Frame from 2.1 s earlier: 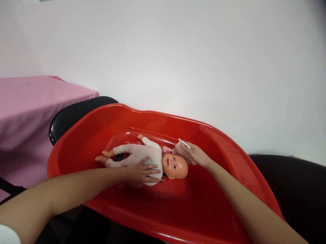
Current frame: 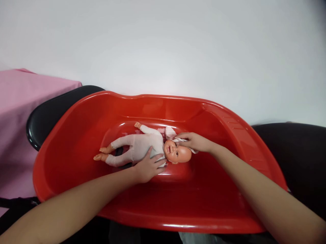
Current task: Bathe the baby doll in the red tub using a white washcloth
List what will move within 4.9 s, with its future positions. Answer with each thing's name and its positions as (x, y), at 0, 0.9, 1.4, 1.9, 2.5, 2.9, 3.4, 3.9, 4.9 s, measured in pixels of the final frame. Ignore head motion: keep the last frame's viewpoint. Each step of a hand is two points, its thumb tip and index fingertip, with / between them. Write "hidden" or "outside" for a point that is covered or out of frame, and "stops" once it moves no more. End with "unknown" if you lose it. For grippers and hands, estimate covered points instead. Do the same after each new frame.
white washcloth: (177, 138) (176, 138) (175, 138) (176, 137) (175, 137) (174, 136) (174, 135) (176, 133) (177, 129)
baby doll in white outfit: (147, 147) (147, 147) (148, 147) (148, 147) (147, 147) (149, 146) (149, 141) (148, 138) (149, 135)
left hand: (157, 171)/(166, 170) (157, 170)/(165, 169) (156, 170)/(165, 169) (156, 170)/(165, 169) (155, 169)/(165, 170) (157, 167)/(165, 169) (159, 163)/(164, 162) (150, 150)/(158, 144) (144, 139)/(150, 133)
right hand: (175, 143)/(172, 142) (175, 139)/(178, 146) (175, 140)/(179, 149) (175, 139)/(181, 146) (178, 138)/(185, 148) (178, 137)/(183, 147) (179, 136)/(185, 148) (180, 135)/(179, 135) (183, 133)/(175, 128)

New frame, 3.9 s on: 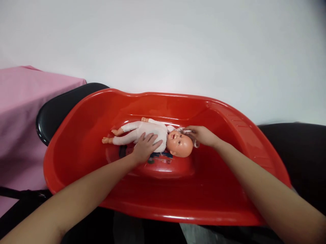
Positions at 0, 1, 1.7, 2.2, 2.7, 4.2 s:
white washcloth: (179, 131) (181, 127) (166, 133) (176, 151) (190, 176) (172, 200)
left hand: (153, 147)/(161, 142) (148, 137)/(153, 130) (145, 139)/(152, 134) (148, 138)/(151, 136) (147, 142)/(151, 138) (150, 129)/(152, 127)
right hand: (184, 133)/(183, 133) (187, 131)/(179, 126) (170, 151)/(163, 147) unknown

